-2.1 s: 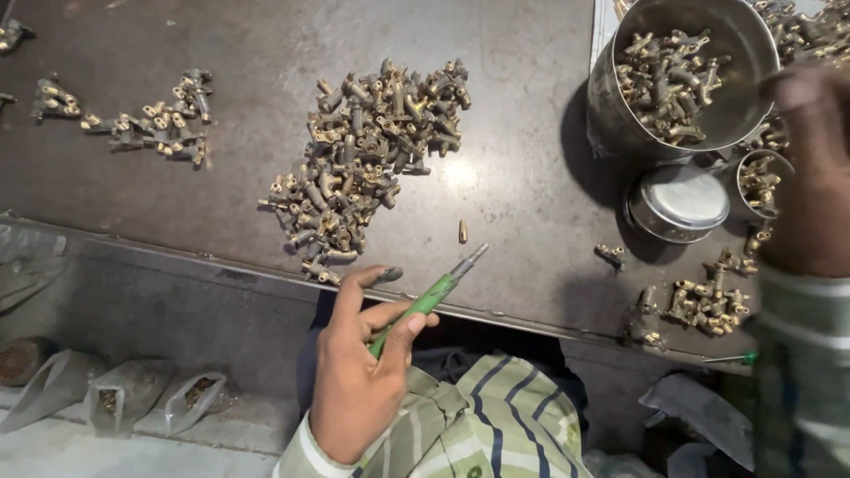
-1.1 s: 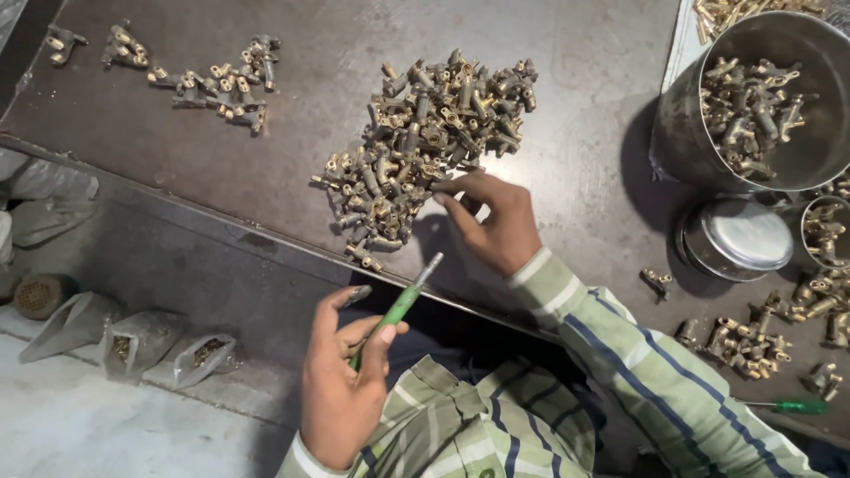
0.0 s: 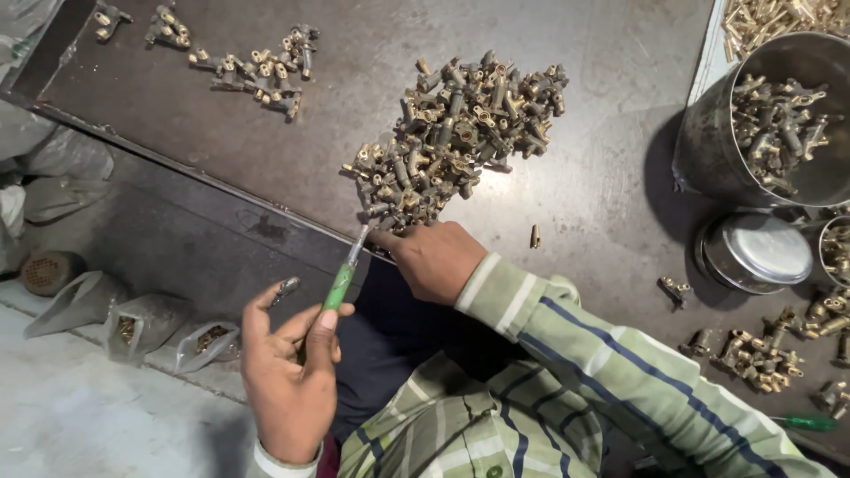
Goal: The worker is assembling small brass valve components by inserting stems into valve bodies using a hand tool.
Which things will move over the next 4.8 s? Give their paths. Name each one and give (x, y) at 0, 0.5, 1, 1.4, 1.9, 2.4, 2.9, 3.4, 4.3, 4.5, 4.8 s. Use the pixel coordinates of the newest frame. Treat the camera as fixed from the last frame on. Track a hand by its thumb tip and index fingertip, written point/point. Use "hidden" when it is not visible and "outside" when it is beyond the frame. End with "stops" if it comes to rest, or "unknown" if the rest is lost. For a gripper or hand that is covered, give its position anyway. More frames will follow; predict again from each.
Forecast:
green-handled hand tool: (339, 288) (352, 223) (393, 31) (465, 45) (544, 184) (435, 114) (376, 161) (372, 179) (467, 320) (416, 282) (383, 245)
heap of brass valve bodies: (452, 141) (452, 141) (443, 145) (454, 152) (484, 248) (488, 243) stops
grey brass valve body: hidden hidden hidden hidden hidden (513, 179) (432, 126) (501, 86) stops
left hand: (329, 315)/(293, 287) (363, 228)/(307, 189) (404, 51)/outside (469, 64)/(451, 20) (542, 201)/(551, 153) (440, 147)/(446, 72) (392, 164)/(343, 136) (391, 197)/(328, 163) (459, 337)/(428, 287) (418, 300)/(379, 256) (386, 261)/(351, 226)
right hand: (410, 256)/(369, 221) (461, 209)/(455, 188) (529, 38)/(518, 32) (510, 67)/(496, 62) (567, 232)/(559, 213) (597, 174)/(579, 162) (462, 134)/(452, 125) (471, 142)/(470, 137) (599, 327)/(619, 283) (584, 328)/(616, 244) (562, 331)/(577, 232)

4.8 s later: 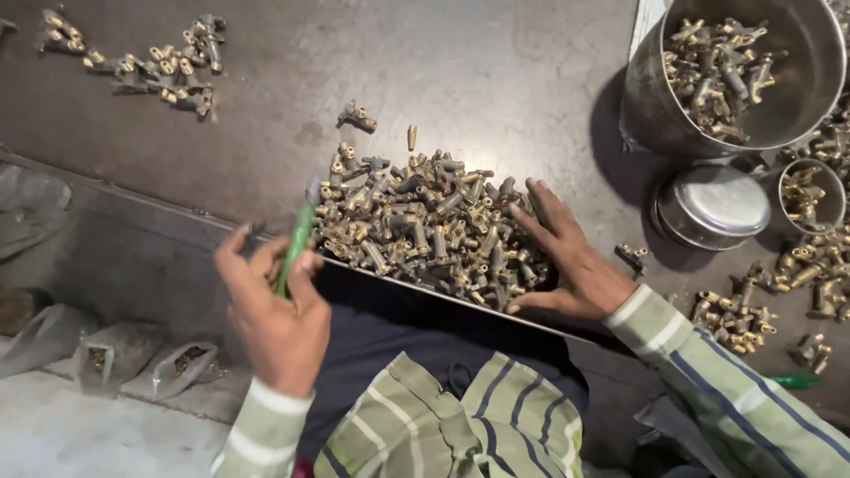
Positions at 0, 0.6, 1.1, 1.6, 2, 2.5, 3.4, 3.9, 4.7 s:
green-handled hand tool: (299, 242) (320, 151) (316, 186) (352, 256) (363, 252) (355, 254) (463, 310) (410, 359) (500, 331)
heap of brass valve bodies: (428, 223) (420, 195) (419, 174) stops
loose brass valve stem: (412, 137) (412, 137) (412, 137) (477, 97) (469, 114) hidden hidden hidden hidden
grey brass valve body: hidden hidden hidden hidden hidden (446, 104) (520, 258) (471, 304) hidden
left hand: (306, 259)/(257, 225) (327, 183)/(286, 145) (319, 199)/(261, 165) (349, 276)/(301, 241) (358, 275)/(312, 238) (352, 281)/(305, 244) (456, 333)/(449, 273) (405, 371)/(379, 327) (500, 358)/(458, 282)
right hand: (516, 314)/(516, 206) (453, 278)/(474, 176) (511, 156)/(521, 123) (497, 99)/(484, 91) (484, 114)/(477, 106) (457, 105)/(463, 96) (520, 275)/(518, 250) (506, 323)/(499, 305) (517, 314)/(491, 296)

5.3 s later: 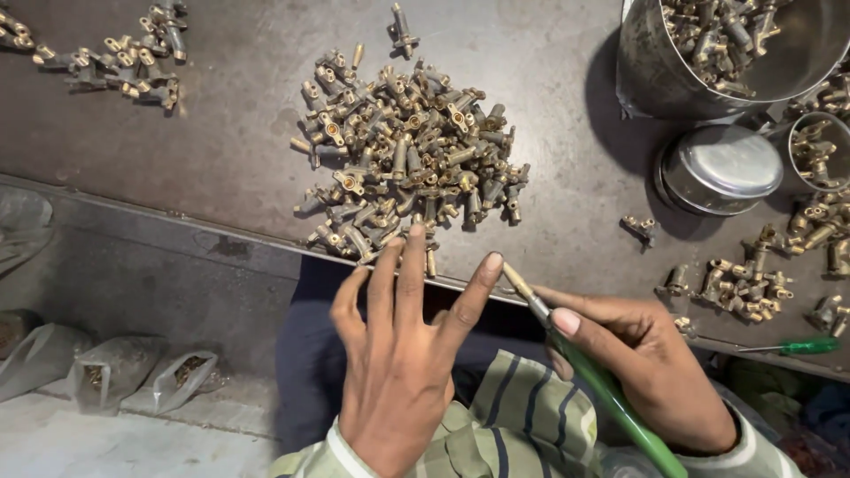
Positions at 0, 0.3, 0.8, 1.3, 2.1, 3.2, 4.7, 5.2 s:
green-handled hand tool: (598, 382) (598, 383) (602, 371) (583, 348) (474, 294) (444, 296) (477, 306) (454, 312)
grey brass valve body: hidden hidden hidden hidden (557, 239) (528, 242) (559, 236) (543, 253)
brass valve stem: (515, 279) (514, 283) (516, 267) (506, 243) (540, 247) hidden hidden hidden
left hand: (435, 322)/(495, 255) (405, 304)/(495, 251) (413, 304)/(480, 246) (397, 300)/(450, 223) (434, 313)/(437, 288) (414, 305)/(414, 266) (466, 312)/(445, 266) (440, 314)/(421, 268)
right hand: (565, 323)/(535, 295) (562, 321)/(530, 296) (571, 306)/(522, 289) (563, 278)/(512, 267) (594, 207)/(558, 204) (555, 230)/(533, 222) (570, 232)/(548, 214) (560, 253)/(545, 239)

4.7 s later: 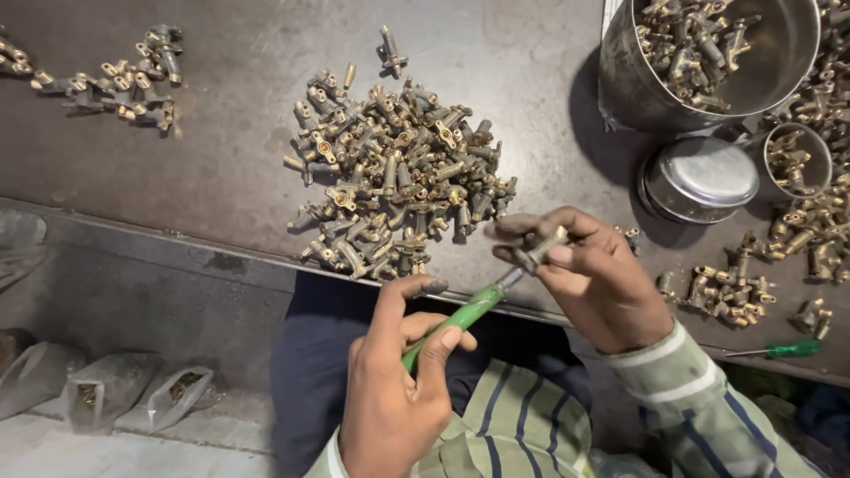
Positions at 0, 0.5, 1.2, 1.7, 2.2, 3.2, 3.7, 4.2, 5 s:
green-handled hand tool: (462, 319) (440, 325) (409, 308) (419, 312) (457, 313) (473, 322) (590, 390) (590, 386) (449, 308)
grey brass valve body: (539, 248) (527, 265) hidden hidden hidden hidden hidden hidden hidden
grey brass valve body: hidden hidden hidden (532, 231) (511, 250) (542, 308) hidden hidden hidden
brass valve stem: hidden hidden hidden hidden hidden (516, 248) (497, 277) (498, 277) (521, 223)
left hand: (451, 325)/(431, 280) (427, 328)/(407, 282) (398, 323)/(370, 279) (411, 320)/(383, 283) (454, 332)/(442, 285) (454, 332)/(431, 279) (469, 344)/(461, 251) (430, 335)/(465, 260) (433, 329)/(404, 286)
right hand: (550, 245)/(528, 227) (543, 265)/(528, 251) (557, 189)/(536, 155) (546, 235)/(539, 231) (521, 281)/(522, 258) (530, 277)/(500, 270) (544, 330)/(516, 291) (545, 325)/(515, 290) (515, 272)/(490, 256)

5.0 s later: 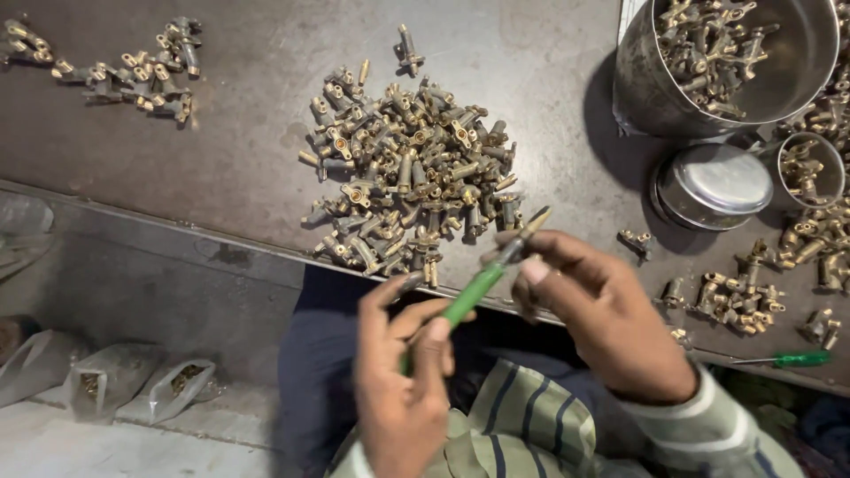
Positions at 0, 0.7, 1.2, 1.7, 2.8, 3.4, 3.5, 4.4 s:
green-handled hand tool: (461, 305) (481, 307) (457, 318) (473, 325) (464, 324) (437, 325) (429, 320) (408, 297)
grey brass valve body: hidden (546, 261) (540, 261) (553, 265) (559, 269) (518, 293) (486, 308) hidden
left hand: (445, 326)/(416, 283) (440, 333)/(461, 309) (437, 329)/(426, 292) (436, 332)/(427, 289) (453, 329)/(435, 293) (414, 329)/(404, 272) (418, 309)/(416, 257) (400, 310)/(371, 268)
right hand: (529, 272)/(504, 255) (571, 243)/(538, 227) (569, 255)/(554, 228) (567, 267)/(554, 251) (604, 268)/(558, 223) (600, 219)/(574, 212) (600, 218)/(579, 213) (528, 189)/(523, 167)

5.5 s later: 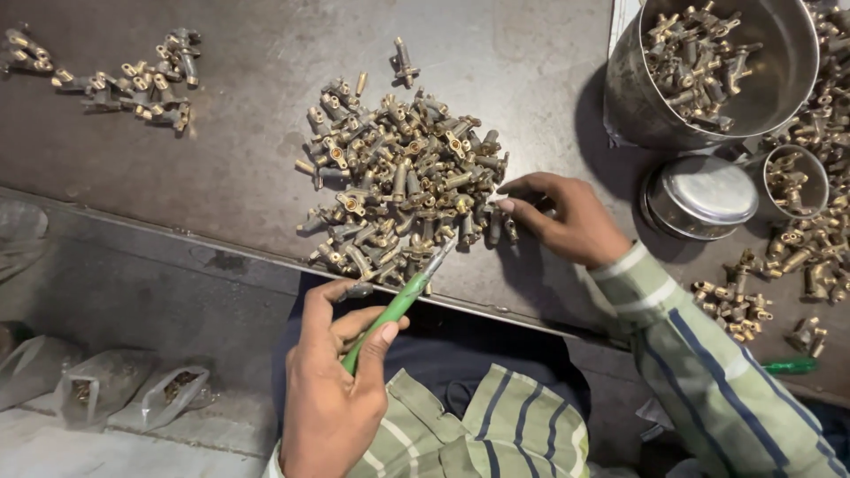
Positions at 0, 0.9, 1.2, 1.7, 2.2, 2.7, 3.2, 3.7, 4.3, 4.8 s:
green-handled hand tool: (397, 307) (452, 317) (430, 339) (432, 358) (408, 356) (480, 344) (597, 395) (551, 355) (470, 321) (453, 327)
grey brass valve body: (506, 210) (504, 268) (480, 289) (500, 293) (462, 299) (508, 366) hidden hidden (557, 257) (528, 280)
brass valve stem: hidden hidden hidden hidden hidden (521, 266) (513, 289) (514, 235) (542, 274) hidden
left hand: (388, 324)/(357, 287) (438, 334)/(425, 291) (416, 353)/(393, 311) (425, 359)/(402, 322) (392, 365)/(377, 330) (466, 354)/(434, 289) (445, 360)/(486, 276) (473, 353)/(441, 271) (444, 341)/(434, 312) (421, 346)/(415, 310)
right hand: (506, 208)/(503, 196) (518, 288)/(516, 267) (500, 318)/(493, 300) (501, 299)/(485, 269) (520, 265)/(502, 246) (511, 325)/(478, 305) (553, 331)/(523, 301) (540, 285)/(517, 278) (592, 237)/(563, 228) (552, 272)/(533, 252)

